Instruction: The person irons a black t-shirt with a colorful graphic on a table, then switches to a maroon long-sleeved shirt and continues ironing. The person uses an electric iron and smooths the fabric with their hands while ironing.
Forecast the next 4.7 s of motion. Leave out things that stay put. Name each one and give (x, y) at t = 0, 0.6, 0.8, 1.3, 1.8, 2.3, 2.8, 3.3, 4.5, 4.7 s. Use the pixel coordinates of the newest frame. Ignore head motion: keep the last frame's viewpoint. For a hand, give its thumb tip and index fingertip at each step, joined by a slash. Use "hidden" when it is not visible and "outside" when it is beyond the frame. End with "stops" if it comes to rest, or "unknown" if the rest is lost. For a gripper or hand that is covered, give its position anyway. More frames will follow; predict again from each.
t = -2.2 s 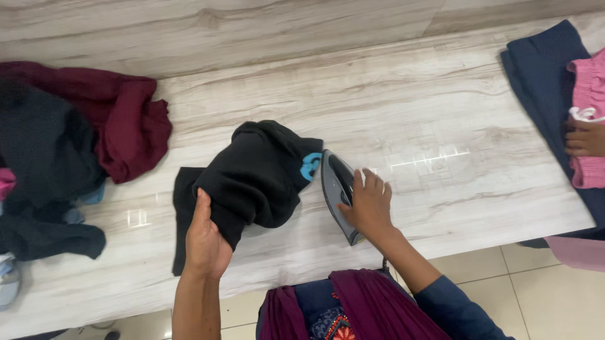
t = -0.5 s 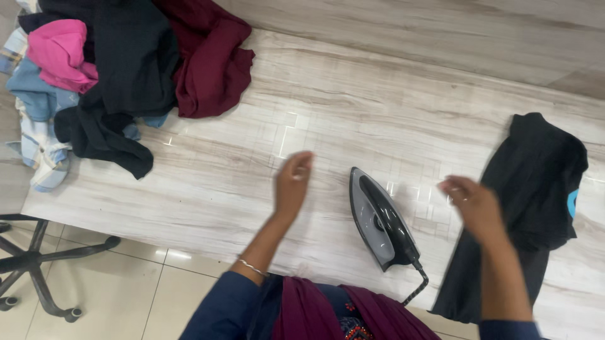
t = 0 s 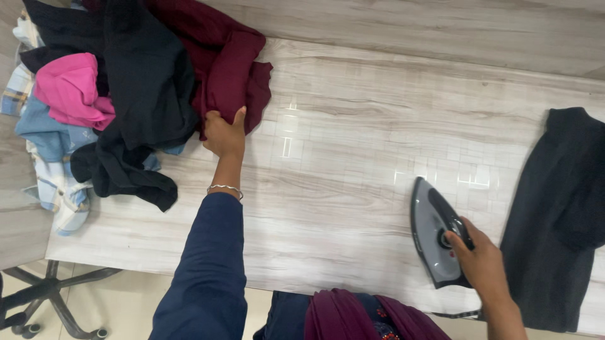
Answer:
gray and black electric iron: (441, 236) outside stops
maroon garment with white zigzag trim: (225, 71) (365, 189) (363, 185) (368, 175) (388, 178) (406, 241) (396, 166) (406, 171) (409, 116) (432, 91)
plain black crumpled garment: (142, 94) (142, 94) (142, 94) (156, 90) (186, 130) stops
left hand: (242, 111)/(227, 118) (370, 234)/(359, 225) (295, 181)/(289, 164) (230, 103)/(200, 84) (299, 165)/(302, 158) (287, 244)/(287, 202) (276, 78)/(269, 55) (341, 199)/(323, 160) (297, 71)/(305, 59) (239, 50)/(235, 50)
right hand: (448, 237)/(462, 224) (374, 221)/(387, 196) (372, 228)/(387, 201) (402, 264)/(404, 230) (486, 255)/(483, 234) (585, 308)/(579, 285) outside (417, 258)/(445, 238) outside outside

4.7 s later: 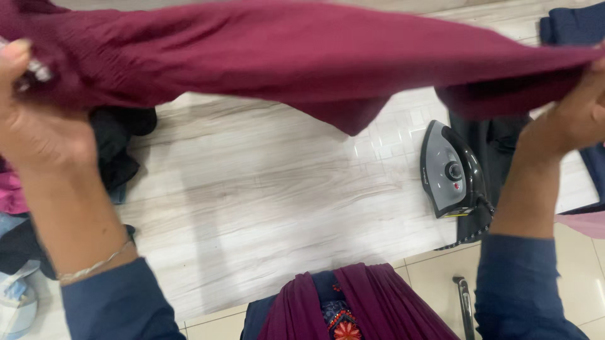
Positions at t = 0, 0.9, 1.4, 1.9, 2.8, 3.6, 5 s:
gray and black electric iron: (452, 170) (452, 170) (452, 170) (452, 170) (459, 180) (366, 199) (427, 199)
maroon garment with white zigzag trim: (284, 55) (251, 151) (257, 156) (267, 141) (287, 155) stops
left hand: (40, 75)/(40, 76) (341, 212)/(328, 173) (345, 239)/(338, 198) (343, 230)/(336, 192) (342, 238)/(342, 203) (337, 234)/(315, 187) (362, 230)/(349, 177)
right hand: (591, 62)/(572, 61) (348, 211)/(357, 183) (339, 99)/(348, 83) (341, 58)/(364, 36) (452, 190)/(474, 183) (339, 199)/(346, 198) (389, 195)/(394, 197)

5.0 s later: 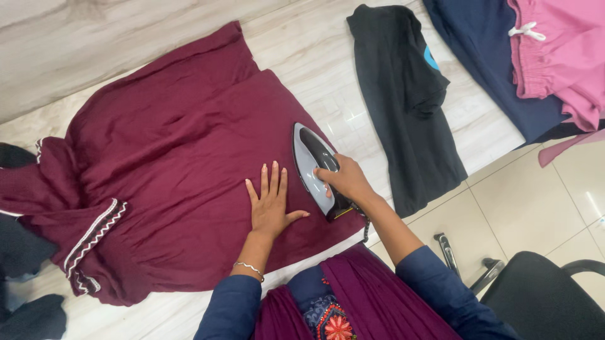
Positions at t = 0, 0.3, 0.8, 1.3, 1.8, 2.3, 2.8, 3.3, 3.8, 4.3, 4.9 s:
gray and black electric iron: (321, 172) (333, 167) (318, 166) (318, 164) (330, 172) (340, 152) (358, 157) (276, 200) (268, 208) (294, 196) (358, 163)
left hand: (309, 216)/(281, 169) (307, 217)/(280, 167) (305, 216)/(274, 164) (304, 217)/(273, 165) (316, 208)/(286, 167) (306, 142)/(300, 118) (300, 195)/(285, 166) (289, 216)/(253, 180) (292, 237)/(246, 189) stops
right hand: (317, 175)/(324, 175) (325, 170)/(332, 171) (311, 172)/(319, 171) (308, 168)/(316, 170) (322, 169)/(329, 172) (334, 163)/(340, 165) (351, 161)/(357, 165) (283, 195)/(293, 191) (276, 201)/(288, 196) (300, 180)/(309, 180) (356, 154)/(364, 158)

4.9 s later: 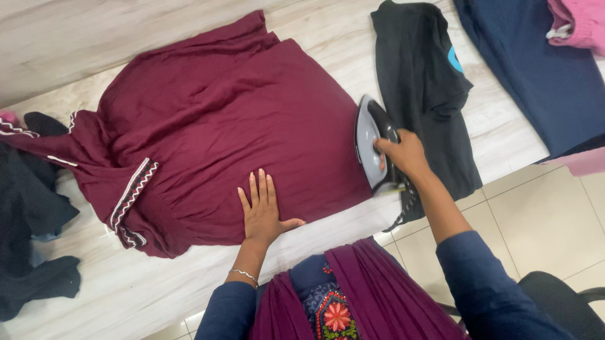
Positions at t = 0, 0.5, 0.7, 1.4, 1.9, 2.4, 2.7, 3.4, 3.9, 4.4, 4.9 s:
gray and black electric iron: (378, 146) (387, 148) (321, 176) (225, 211) (233, 207) (265, 183) (286, 171) (322, 163) (367, 161) (396, 140) (268, 214)
left hand: (306, 226)/(265, 176) (299, 228)/(264, 183) (267, 217)/(227, 187) (240, 246)/(180, 222) (249, 233)/(191, 197) (251, 230)/(201, 184) (252, 231)/(201, 185) (251, 230)/(201, 185) (249, 231)/(201, 185) (239, 219)/(204, 193) (237, 215)/(207, 190)
right hand: (375, 146)/(382, 150) (382, 144)/(387, 148) (324, 179)/(329, 178) (229, 223)/(238, 213) (231, 214)/(241, 207) (261, 184)/(271, 183) (283, 172)/(291, 174) (319, 160)/(326, 163) (366, 153)/(371, 158) (397, 134)/(401, 140) (275, 224)/(283, 215)

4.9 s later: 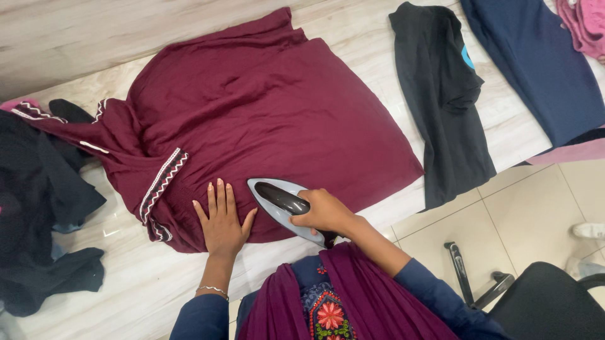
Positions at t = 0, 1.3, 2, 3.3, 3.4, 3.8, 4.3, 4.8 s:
gray and black electric iron: (289, 209) (404, 158) (323, 153) (272, 182) (274, 184) (282, 169) (288, 164) (296, 162)
maroon garment with white zigzag trim: (239, 135) (239, 135) (239, 135) (239, 135) (239, 135) (239, 135) (256, 154) (247, 153)
left hand: (255, 209)/(227, 184) (317, 208)/(300, 175) (317, 217)/(303, 182) (264, 215)/(224, 183) (269, 212)/(226, 179) (252, 189)/(219, 163) (99, 281)/(79, 298) (299, 205)/(270, 161)
right hand: (297, 218)/(304, 210) (408, 154)/(412, 158) (318, 145)/(326, 150) (268, 192)/(278, 187) (269, 190)/(278, 187) (276, 171)/(287, 172) (284, 167)/(292, 166) (292, 160)/(302, 162)

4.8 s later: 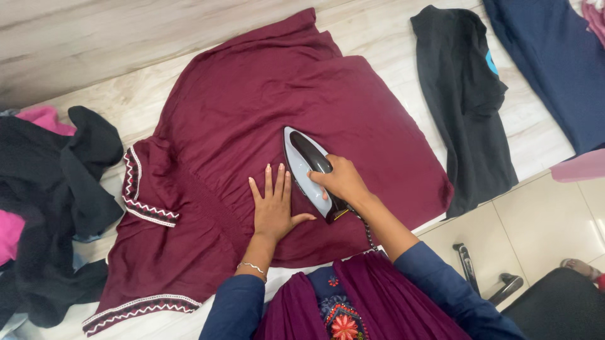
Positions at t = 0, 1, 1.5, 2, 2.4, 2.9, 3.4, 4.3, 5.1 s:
gray and black electric iron: (314, 173) (377, 151) (414, 157) (397, 139) (358, 111) (373, 119) (396, 102) (308, 146) (396, 106)
left hand: (316, 216)/(286, 170) (310, 222)/(285, 175) (319, 233)/(297, 186) (364, 204)/(352, 167) (370, 222)/(367, 184) (354, 171)/(328, 121) (338, 171)/(309, 130) (277, 183)/(244, 147) (271, 175)/(237, 144)
right hand: (311, 172)/(320, 172) (377, 143)/(383, 147) (415, 156)/(419, 162) (397, 145)/(403, 145) (356, 118)/(363, 118) (369, 117)/(376, 120) (391, 98)/(396, 102) (304, 147)/(312, 147) (387, 103)/(392, 107)

